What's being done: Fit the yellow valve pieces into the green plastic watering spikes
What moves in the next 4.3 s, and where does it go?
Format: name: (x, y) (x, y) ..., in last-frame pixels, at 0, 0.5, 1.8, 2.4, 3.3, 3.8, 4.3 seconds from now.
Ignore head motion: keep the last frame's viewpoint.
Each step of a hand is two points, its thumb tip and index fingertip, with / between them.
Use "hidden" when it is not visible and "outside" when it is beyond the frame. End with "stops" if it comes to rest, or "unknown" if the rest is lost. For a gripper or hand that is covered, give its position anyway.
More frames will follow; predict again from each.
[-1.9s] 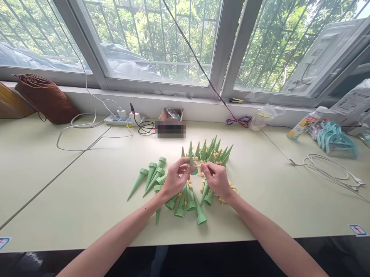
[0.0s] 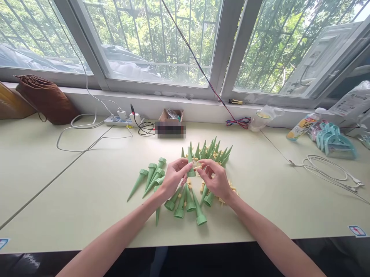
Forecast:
right hand: (199, 169)/(198, 164) (198, 172)/(194, 164) (200, 172)/(197, 172) (199, 172)/(198, 172) (201, 167)/(199, 172) (201, 166)/(203, 175) (203, 165)/(204, 176)

